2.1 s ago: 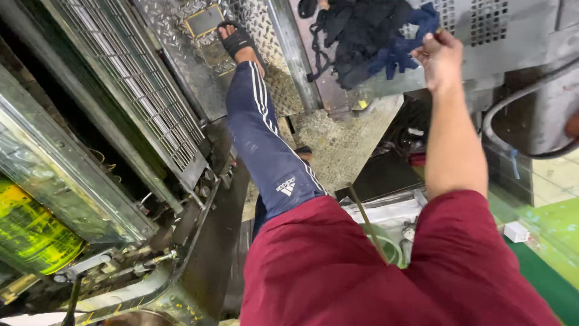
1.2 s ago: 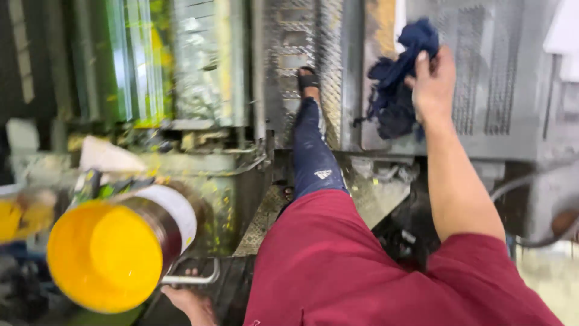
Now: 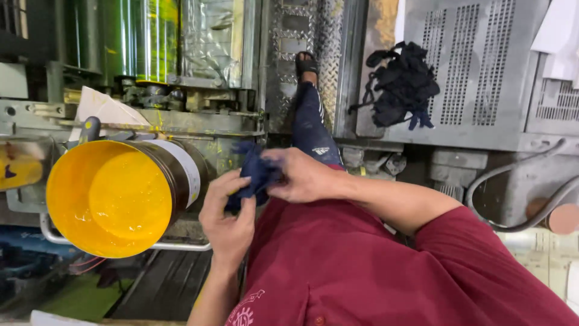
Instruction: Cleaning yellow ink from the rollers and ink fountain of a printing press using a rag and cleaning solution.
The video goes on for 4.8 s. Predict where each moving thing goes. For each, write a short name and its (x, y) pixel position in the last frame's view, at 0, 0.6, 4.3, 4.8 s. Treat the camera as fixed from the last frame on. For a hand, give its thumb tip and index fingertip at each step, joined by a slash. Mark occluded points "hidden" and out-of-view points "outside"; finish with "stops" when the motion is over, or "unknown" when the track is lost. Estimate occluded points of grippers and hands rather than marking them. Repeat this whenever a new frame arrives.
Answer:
navy blue rag: (253, 175) (257, 134) outside outside
left hand: (249, 194)/(244, 179) (253, 140)/(248, 131) unknown
right hand: (271, 190)/(258, 173) (264, 137)/(252, 115) outside outside

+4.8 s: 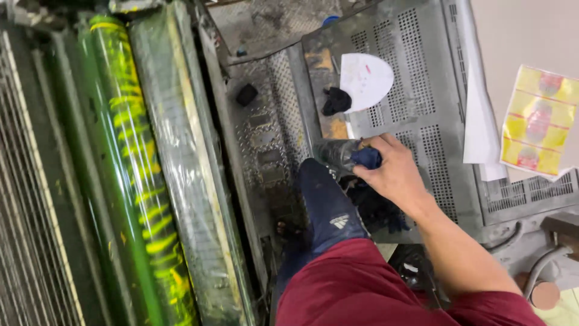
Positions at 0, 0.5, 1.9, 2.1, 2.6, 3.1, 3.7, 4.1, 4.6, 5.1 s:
navy blue rag: (366, 158) (341, 95) (137, 64) (135, 57) (149, 55) (113, 40) (150, 10) (139, 10) (139, 53) (155, 123)
plastic bottle with blue cap: (337, 154) (341, 66) (133, 80) (129, 78) (139, 68) (135, 66) (120, 78) (115, 89) (140, 83) (172, 140)
right hand: (357, 167)/(363, 144) (339, 114)/(339, 86) (125, 67)/(137, 74) (131, 63)/(125, 66) (143, 58)/(141, 61) (104, 28)/(104, 46) (151, 0)/outside (137, 1)/outside (127, 51)/(128, 62) (153, 126)/(153, 132)

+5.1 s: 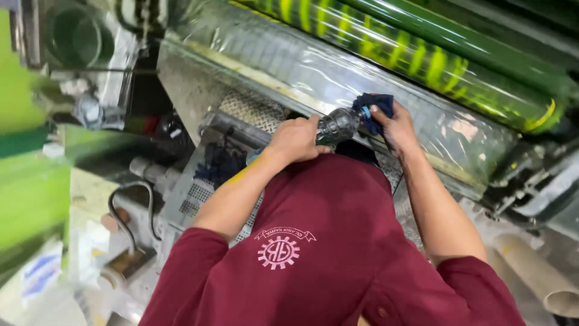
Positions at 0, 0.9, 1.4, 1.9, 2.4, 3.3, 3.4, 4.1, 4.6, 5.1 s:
navy blue rag: (374, 110) (187, 2) (178, 22) (214, 49) (308, 72) (410, 137) (410, 142) (410, 144) (410, 137) (414, 128)
plastic bottle with blue cap: (337, 127) (156, 74) (132, 61) (176, 67) (266, 95) (378, 148) (376, 147) (374, 149) (374, 135) (372, 144)
left hand: (326, 151)/(313, 123) (162, 88)/(143, 63) (140, 77)/(119, 54) (170, 89)/(158, 62) (253, 117)/(247, 87) (354, 165)/(367, 128) (354, 165)/(367, 128) (353, 163)/(358, 130) (352, 151)/(354, 119) (351, 161)/(354, 126)
right hand: (371, 107)/(369, 99) outside/(188, 5) (174, 16)/(185, 25) (212, 46)/(211, 42) (303, 73)/(303, 65) (406, 136)/(413, 125) (408, 137)/(406, 129) (424, 141)/(416, 128) (429, 135)/(418, 125) (418, 122)/(410, 120)

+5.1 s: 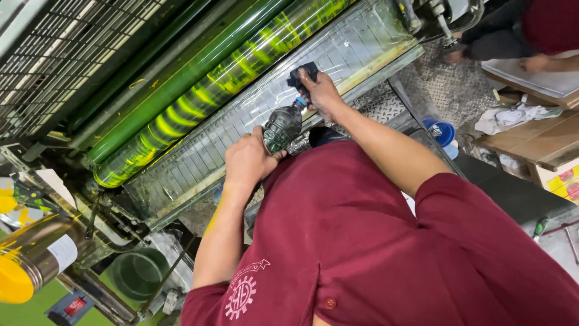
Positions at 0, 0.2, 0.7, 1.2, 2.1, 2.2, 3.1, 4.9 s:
navy blue rag: (303, 79) (300, 82) (300, 86) (299, 88) (301, 87) (304, 82) (324, 85) hidden
plastic bottle with blue cap: (282, 129) (279, 125) (281, 124) (277, 125) (283, 120) (286, 115) (293, 117) hidden
left hand: (286, 154)/(258, 135) (284, 151)/(256, 131) (285, 150)/(257, 131) (282, 150)/(256, 134) (287, 146)/(263, 126) (288, 144)/(264, 123) (298, 143)/(274, 114) (233, 165)/(194, 195)
right hand: (298, 74)/(295, 78) (295, 80)/(291, 76) (297, 82)/(288, 72) (294, 85)/(286, 81) (302, 73)/(293, 78) (302, 71)/(293, 75) (311, 93)/(310, 88) unknown

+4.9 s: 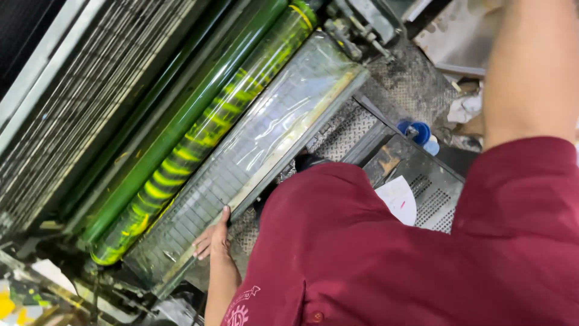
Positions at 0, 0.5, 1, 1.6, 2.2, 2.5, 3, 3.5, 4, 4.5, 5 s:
navy blue rag: hidden hidden hidden (310, 48) (288, 80) (276, 94) (270, 106) (289, 83) (315, 50) (288, 75) (245, 130)
film-lined ink fountain tray: (249, 158) (250, 166) (250, 166) (247, 172) (246, 173) (245, 173) (243, 175) (243, 176) (245, 175) (246, 177) (241, 175)
left hand: (226, 208)/(194, 247) (235, 210)/(202, 247) stops

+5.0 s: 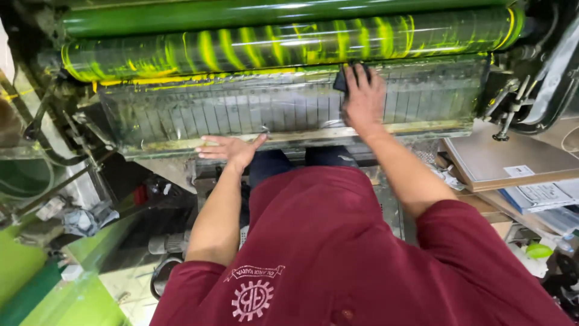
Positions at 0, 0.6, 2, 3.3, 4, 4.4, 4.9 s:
navy blue rag: (349, 78) (248, 97) (135, 95) (129, 88) stops
film-lined ink fountain tray: (289, 107) (287, 111) (234, 119) (219, 121) (212, 117) stops
left hand: (264, 135)/(202, 140) (267, 137)/(204, 141) (170, 142)/(189, 153) (165, 137)/(181, 148) stops
right hand: (347, 94)/(341, 67) (264, 110)/(244, 94) (156, 104)/(126, 86) (106, 75)/(105, 67) (99, 72)/(107, 63) (66, 72)/(61, 67) unknown

